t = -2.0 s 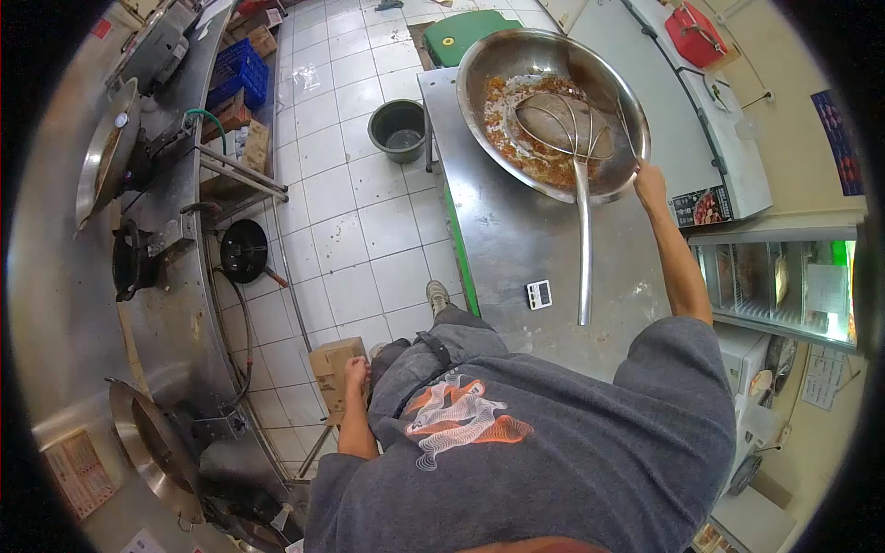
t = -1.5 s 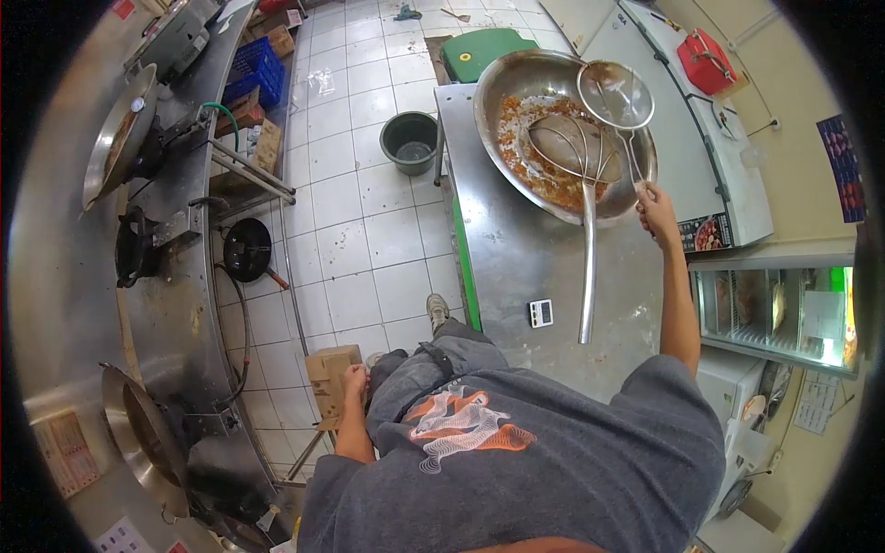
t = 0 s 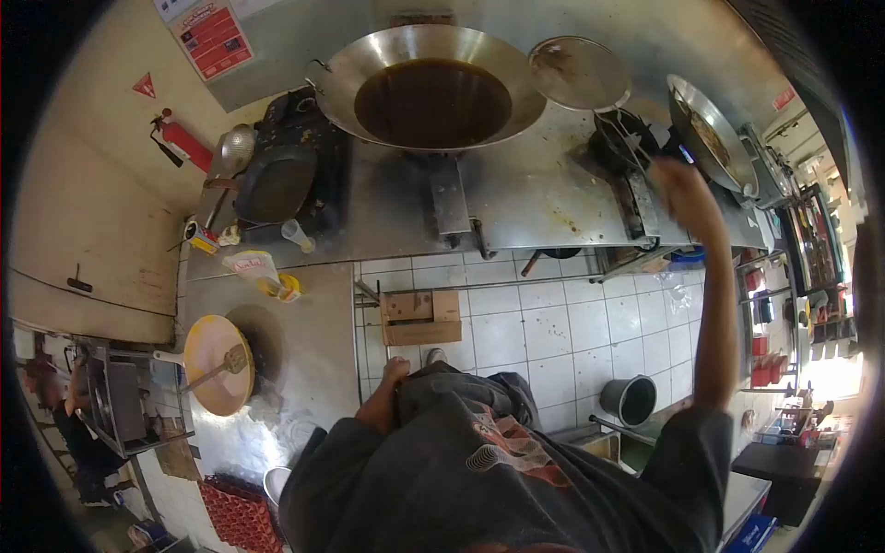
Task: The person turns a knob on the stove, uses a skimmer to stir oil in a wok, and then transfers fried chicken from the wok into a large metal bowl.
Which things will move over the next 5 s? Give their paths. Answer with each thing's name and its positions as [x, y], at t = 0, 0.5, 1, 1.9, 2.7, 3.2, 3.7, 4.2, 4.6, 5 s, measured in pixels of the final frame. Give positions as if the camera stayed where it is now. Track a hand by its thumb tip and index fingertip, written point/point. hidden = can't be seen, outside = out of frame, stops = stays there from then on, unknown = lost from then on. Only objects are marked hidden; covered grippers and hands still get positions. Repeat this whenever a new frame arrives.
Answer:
small mesh strainer with wire handle: [582, 76] [478, 92] [409, 61] [504, 42] [409, 112] [393, 64] [414, 42] [425, 38] [441, 24] [450, 37]
left hand: [408, 365]/[406, 368] [404, 381]/[402, 384] [407, 335]/[408, 337] [422, 400]/[415, 397] [419, 389]/[418, 391] [406, 391]/[407, 392] [417, 398]/[415, 400] [419, 396]/[420, 400] [419, 394]/[421, 397] [420, 391]/[418, 391]
right hand: [662, 178]/[653, 165] [533, 99]/[540, 101] [447, 96]/[447, 100] [578, 25]/[570, 24] [476, 106]/[466, 111] [436, 94]/[426, 97] [446, 80]/[453, 88] [450, 74]/[450, 78] [481, 60]/[481, 63] [498, 73]/[499, 78]

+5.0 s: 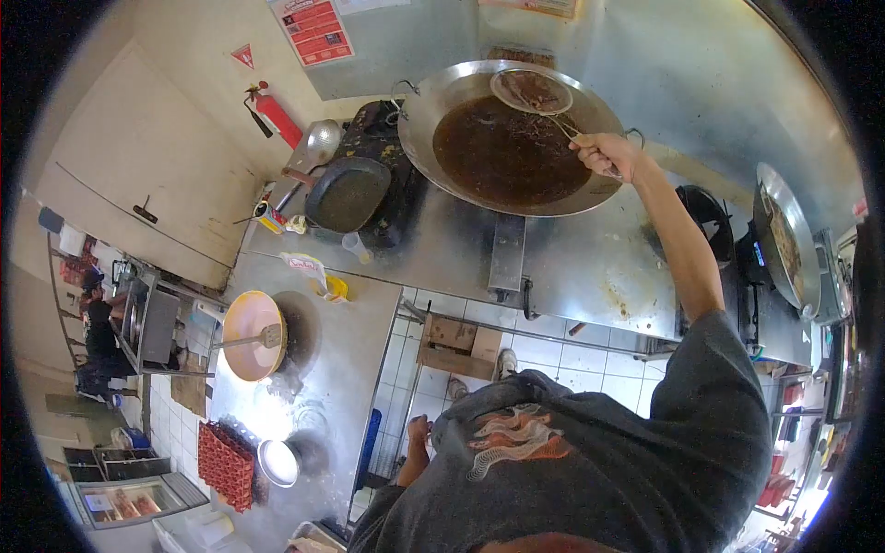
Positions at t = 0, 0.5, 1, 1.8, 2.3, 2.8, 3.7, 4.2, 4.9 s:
small mesh strainer with wire handle: [532, 94] [528, 107] [541, 109] [543, 122] [539, 119] [504, 117] [495, 66] [522, 101] [552, 169]
left hand: [428, 420]/[427, 419] [425, 418]/[429, 421] [421, 405]/[421, 406] [417, 399]/[415, 399] [408, 386]/[407, 390] [407, 384]/[406, 385] [412, 380]/[411, 382] stops
right hand: [576, 143]/[576, 150] [576, 156]/[577, 163] [589, 169]/[585, 169] [588, 179]/[588, 180] [591, 196]/[589, 198] [570, 176]/[570, 179] [573, 170]/[572, 175] [567, 219]/[569, 220] [551, 254]/[549, 262]

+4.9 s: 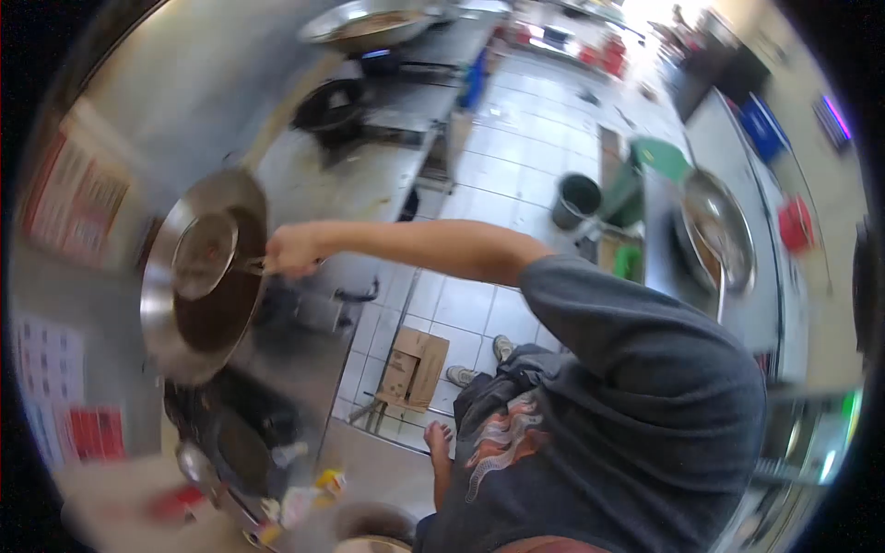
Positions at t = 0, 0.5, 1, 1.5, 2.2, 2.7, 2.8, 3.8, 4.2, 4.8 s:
small mesh strainer with wire handle: [206, 256] [681, 154] [748, 248] [743, 237] [741, 227] [740, 235] [734, 239] hidden hidden [735, 247]
large skimmer with long steel handle: [714, 242] [714, 242] [714, 242] [714, 242] [714, 242] [714, 242] [714, 242] [720, 272] [715, 240] [716, 231]
left hand: [435, 418]/[437, 418] [445, 409]/[446, 413] [523, 311]/[517, 312] [495, 360]/[492, 364] [506, 359]/[504, 363] [503, 366]/[501, 369] [508, 367]/[505, 370] [496, 317]/[491, 319] [526, 260]/[520, 262] [564, 257]/[556, 258]
right hand: [277, 270]/[287, 273] [730, 279]/[727, 269] [762, 299]/[762, 293] [757, 296]/[756, 293] [754, 285]/[752, 283] [751, 289]/[753, 282] [749, 289]/[753, 280] [708, 319]/[720, 319] [691, 282]/[705, 288] [702, 271]/[709, 275]

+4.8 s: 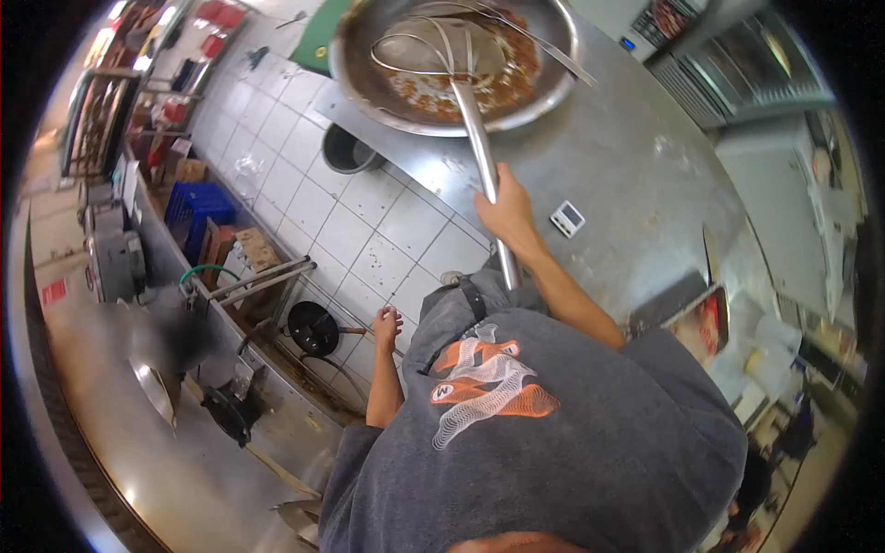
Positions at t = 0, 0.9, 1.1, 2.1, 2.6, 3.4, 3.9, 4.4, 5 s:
large skimmer with long steel handle: [442, 54] [347, 77] [216, 112] [95, 284] [101, 312] [101, 327] stops
stove gas knob: hidden hidden hidden [127, 321] [149, 309] [169, 293] [187, 291] stops
left hand: [394, 307]/[393, 308] [373, 348]/[376, 346] [356, 346]/[361, 344] [270, 316]/[275, 313] [183, 281]/[190, 283] [181, 287]/[184, 287] [129, 313]/[129, 321] [127, 331]/[123, 342] [125, 332]/[123, 342]
right hand: [481, 193]/[496, 171] [442, 226]/[446, 214] [324, 240]/[339, 233] [102, 277]/[108, 274] [94, 288]/[101, 285] [86, 271]/[93, 268] [87, 265]/[93, 263] stops

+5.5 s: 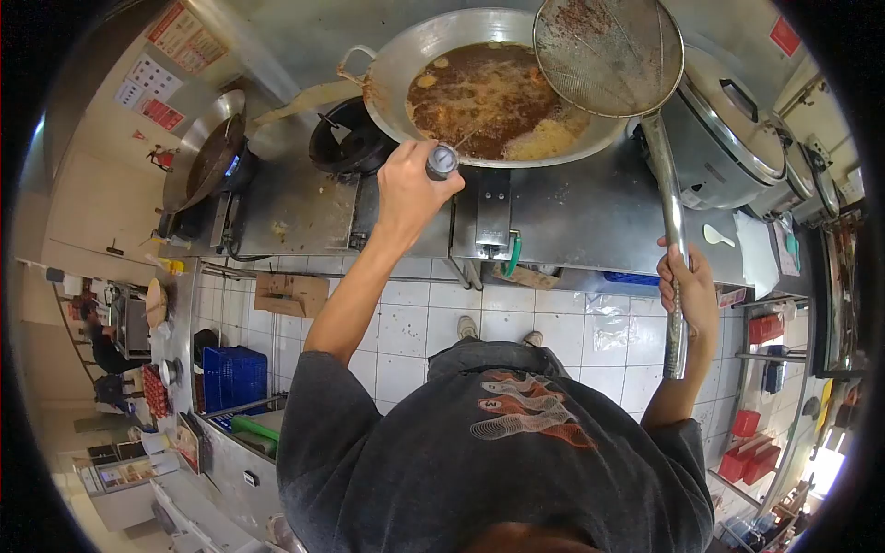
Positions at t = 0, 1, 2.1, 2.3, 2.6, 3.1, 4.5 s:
large skimmer with long steel handle: [611, 57] [584, 44] [475, 93] [441, 95] [431, 83] [453, 71] [434, 78]
dial probe thermometer: [442, 160] [319, 306] [403, 235] [404, 232] stops
batch of fried chicken pieces: [491, 97] [491, 97] [491, 97] [458, 102] [449, 87] [474, 71] [465, 67]
left hand: [451, 172]/[437, 145] [321, 307]/[308, 308] [406, 233]/[389, 231] [406, 232]/[388, 228] [397, 252]/[388, 247] [380, 301]/[374, 296] [371, 322]/[365, 316]
right hand: [673, 242]/[662, 246] [674, 198]/[664, 204] [533, 171]/[533, 184] [496, 166]/[492, 179] [479, 144]/[476, 156] [506, 114]/[499, 127] [492, 118]/[490, 127]

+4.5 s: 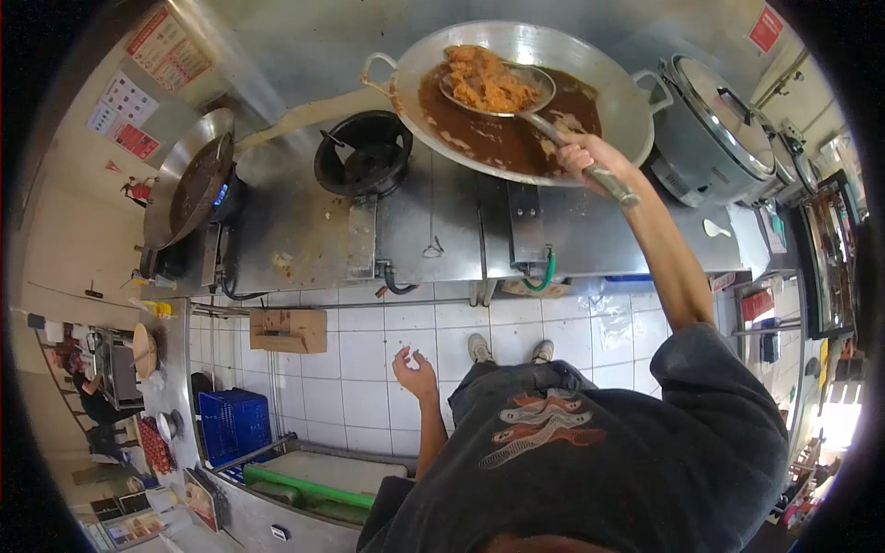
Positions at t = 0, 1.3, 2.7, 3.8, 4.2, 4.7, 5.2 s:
large skimmer with long steel handle: [501, 90] [516, 86] [626, 48] [639, 151] [683, 96] [701, 87] [671, 152]
batch of fried chicken pieces: [488, 80] [500, 80] [544, 34] [544, 76] [536, 28] [532, 22] [542, 96]
left hand: [416, 356]/[408, 350] [470, 332]/[462, 329] [669, 177]/[678, 190] [719, 202]/[725, 212] [736, 191]/[728, 192] [739, 210]/[729, 207] [672, 349]/[663, 370]
right hand: [561, 136]/[562, 145] [579, 177]/[589, 187] [667, 207]/[672, 200] [719, 212]/[721, 222] [734, 213]/[737, 221] [746, 222]/[733, 211] [721, 218]/[709, 221]

